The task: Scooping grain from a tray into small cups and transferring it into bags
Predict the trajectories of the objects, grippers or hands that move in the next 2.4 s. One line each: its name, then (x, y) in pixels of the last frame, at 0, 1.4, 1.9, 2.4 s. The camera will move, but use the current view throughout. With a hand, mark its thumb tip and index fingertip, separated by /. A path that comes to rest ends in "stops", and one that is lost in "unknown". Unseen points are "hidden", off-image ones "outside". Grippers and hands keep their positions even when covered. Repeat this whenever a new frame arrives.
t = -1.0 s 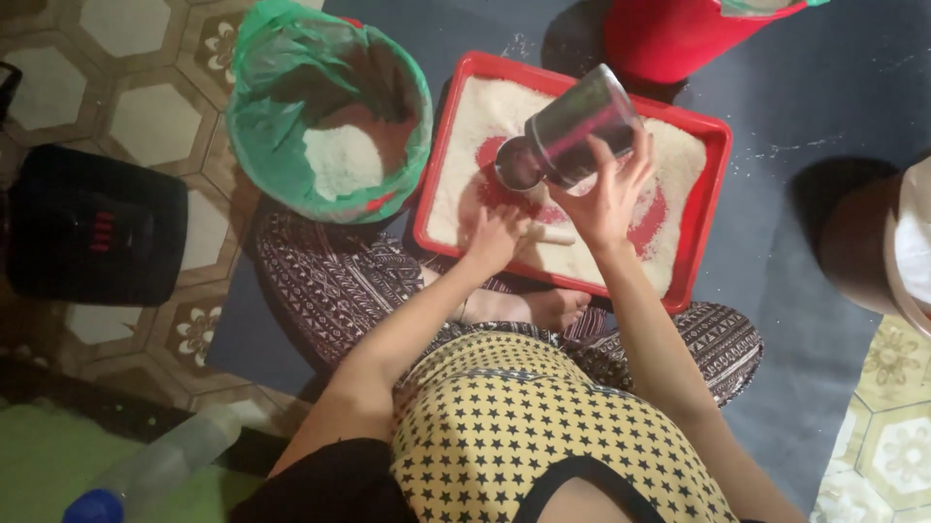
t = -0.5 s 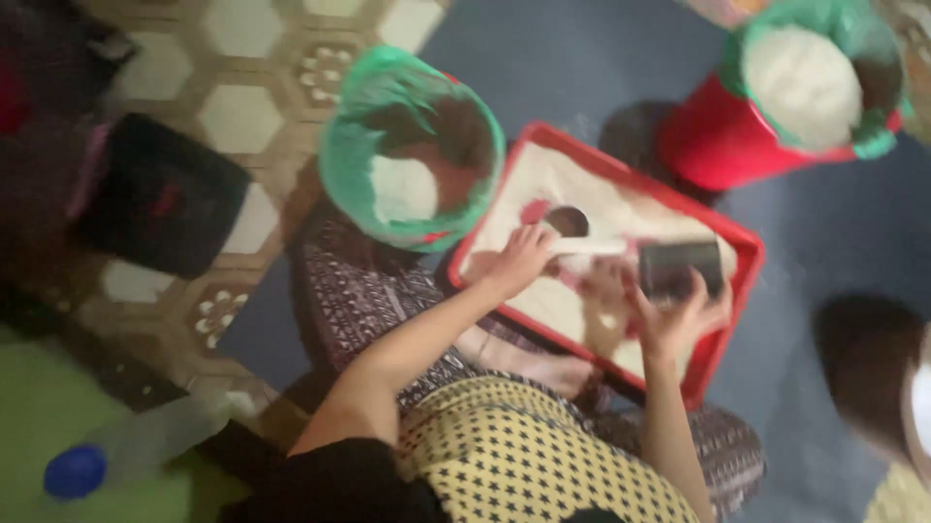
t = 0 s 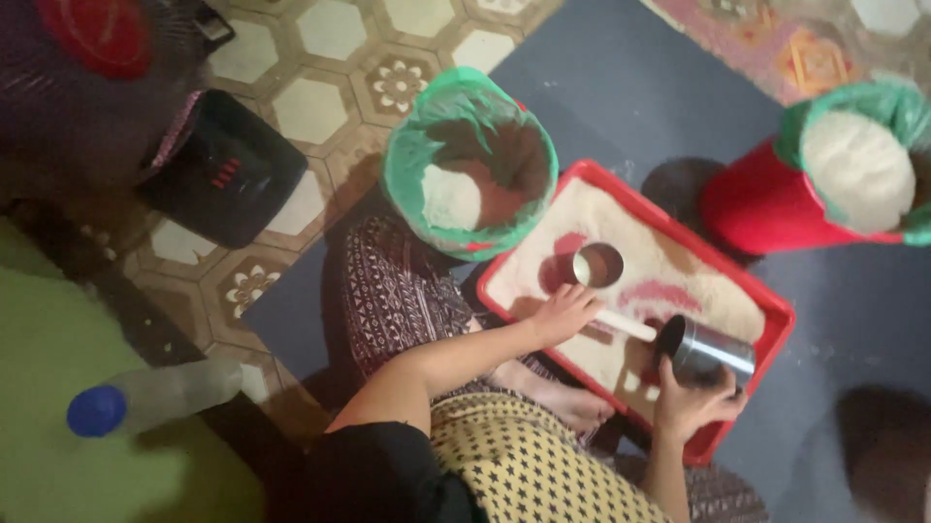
small steel cup: (594, 266) (440, 118) (419, 122) hidden
left hand: (593, 315)/(601, 302) (431, 151)/(437, 72) (456, 125)/(482, 99) (492, 173)/(532, 96)

